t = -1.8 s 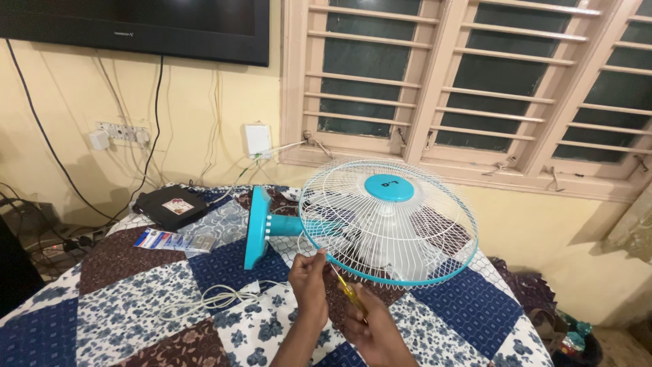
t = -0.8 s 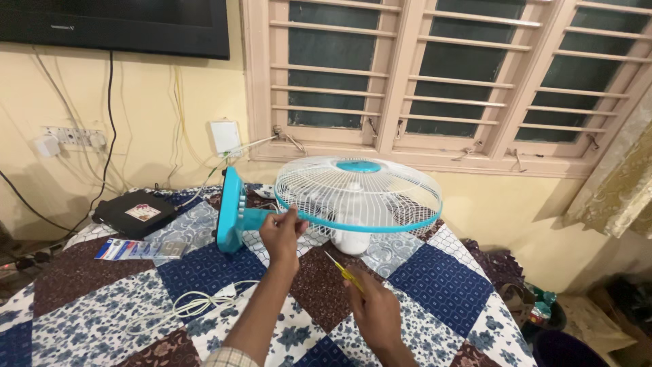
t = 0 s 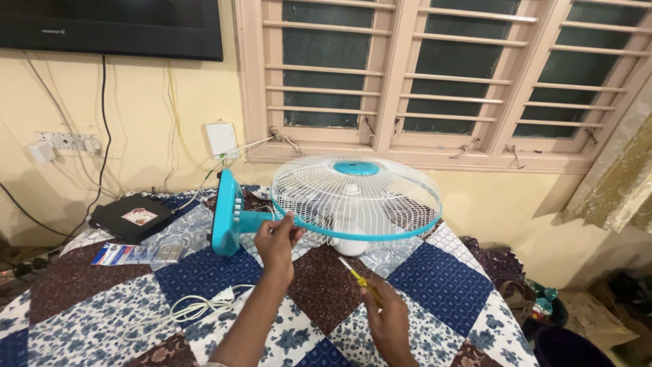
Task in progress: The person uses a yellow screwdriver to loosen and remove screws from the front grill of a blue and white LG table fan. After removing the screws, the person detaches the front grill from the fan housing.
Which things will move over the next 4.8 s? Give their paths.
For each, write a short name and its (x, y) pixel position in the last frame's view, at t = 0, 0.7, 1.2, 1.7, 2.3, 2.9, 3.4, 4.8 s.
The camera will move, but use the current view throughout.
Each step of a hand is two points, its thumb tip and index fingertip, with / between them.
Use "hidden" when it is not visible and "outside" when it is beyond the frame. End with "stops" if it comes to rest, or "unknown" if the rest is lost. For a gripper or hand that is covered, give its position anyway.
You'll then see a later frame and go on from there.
yellow screwdriver: (360, 280) (384, 274) (352, 294) (344, 285) (329, 260) (328, 263) (321, 252) (330, 261)
left hand: (290, 215)/(286, 226) (319, 244)/(317, 257) (293, 223)/(288, 234) (291, 218)/(288, 230) (297, 227)/(296, 240) (298, 231)/(296, 244) (298, 225)/(293, 238) (298, 234)/(298, 243)
right hand: (364, 290)/(363, 285) (387, 280)/(386, 278) (356, 303)/(358, 296) (347, 293)/(347, 292) (333, 271)/(336, 259) (333, 271)/(334, 263) (329, 257)/(326, 265) (336, 271)/(339, 261)

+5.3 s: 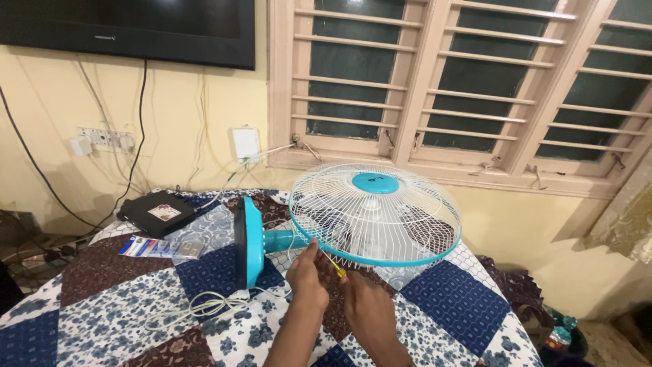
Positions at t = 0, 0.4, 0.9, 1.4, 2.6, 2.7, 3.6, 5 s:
left hand: (313, 241)/(317, 247) (313, 242)/(316, 246) (312, 243)/(317, 247) (312, 242)/(315, 246) (309, 241)/(312, 246) (308, 241)/(313, 246) (309, 239)/(312, 244) (319, 229)/(323, 233)
right hand: (346, 279)/(349, 281) (341, 282)/(346, 280) (341, 271)/(335, 287) (345, 276)/(335, 287) (344, 283)/(341, 261) (343, 283)/(340, 261) (342, 266)/(333, 268) (347, 287)/(340, 288)

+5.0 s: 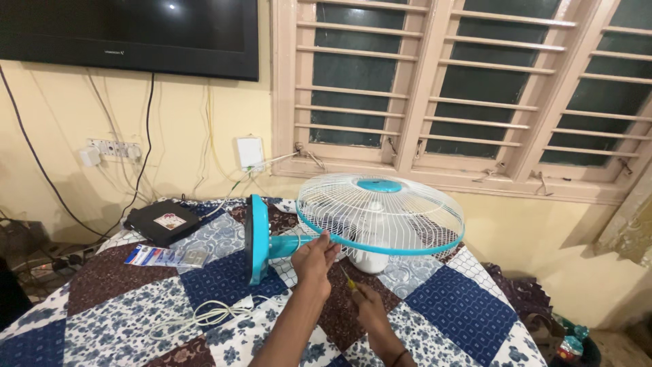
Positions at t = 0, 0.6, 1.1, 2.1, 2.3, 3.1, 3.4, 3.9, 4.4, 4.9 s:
yellow screwdriver: (351, 284) (363, 275) (357, 268) (351, 261) (351, 264) (347, 273) (350, 273) (353, 271) stops
right hand: (355, 292)/(347, 294) (363, 282)/(369, 278) (357, 276)/(362, 270) (356, 269)/(359, 261) (356, 267)/(355, 270) (353, 274)/(342, 285) (358, 276)/(347, 287) (356, 280)/(359, 266) stops

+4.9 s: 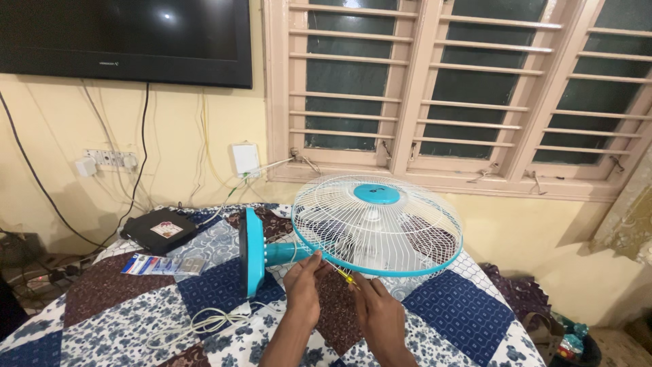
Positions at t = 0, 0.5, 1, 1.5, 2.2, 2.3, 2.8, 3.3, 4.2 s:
yellow screwdriver: (349, 279) (350, 281) (350, 279) (350, 280) (351, 280) (351, 279) (347, 278) (339, 287) (362, 295)
right hand: (353, 289)/(355, 274) (353, 292)/(355, 275) (354, 292)/(355, 274) (355, 294)/(354, 273) (355, 293)/(356, 273) (356, 292)/(356, 273) (350, 287)/(355, 275) (346, 288)/(337, 300) (366, 308)/(368, 294)

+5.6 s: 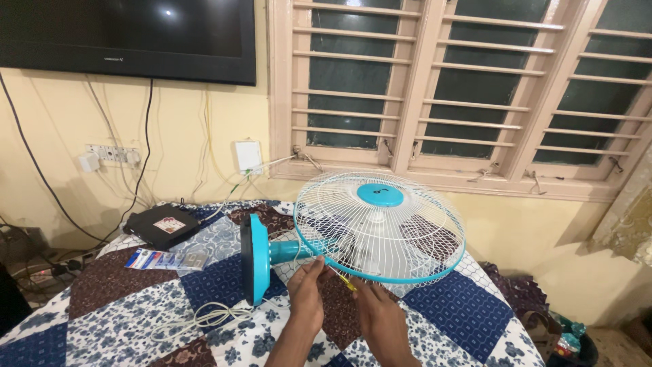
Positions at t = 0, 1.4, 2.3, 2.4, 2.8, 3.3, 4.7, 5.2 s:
yellow screwdriver: (350, 285) (372, 287) (350, 281) (350, 279) (346, 273) (349, 273) (356, 286) (349, 279)
right hand: (358, 299)/(353, 277) (372, 295)/(368, 291) (348, 285)/(355, 270) (346, 282)/(354, 271) (342, 275)/(355, 276) (344, 274)/(357, 275) (356, 294)/(358, 284) (353, 290)/(355, 282)

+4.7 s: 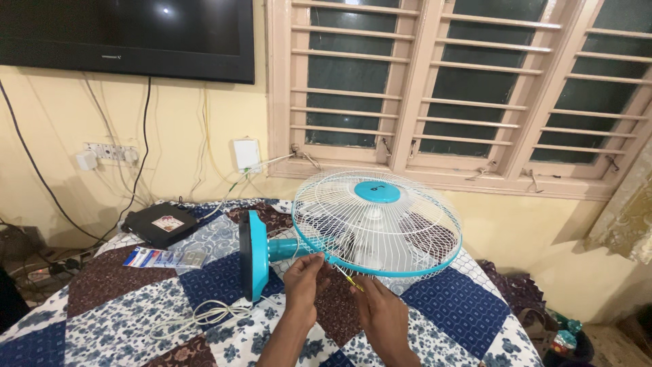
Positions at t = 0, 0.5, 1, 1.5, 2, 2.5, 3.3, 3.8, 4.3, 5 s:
yellow screwdriver: (352, 282) (346, 275) (338, 269) (340, 280) (341, 280) (344, 274) (346, 289) (345, 281) stops
left hand: (321, 257)/(323, 260) (319, 255)/(321, 259) (315, 250)/(315, 253) (313, 248)/(315, 253) (315, 251)/(317, 256) (318, 253)/(317, 261) (317, 252)/(317, 259) (315, 249)/(321, 265) (313, 248)/(308, 247) (317, 249)/(313, 254)
right hand: (353, 290)/(355, 280) (350, 286)/(352, 278) (343, 276)/(342, 280) (345, 274)/(335, 281) (341, 287)/(342, 286) (348, 287)/(352, 283) (347, 282)/(347, 287) (345, 287)/(346, 280) (340, 283)/(342, 274) (345, 286)/(349, 276)

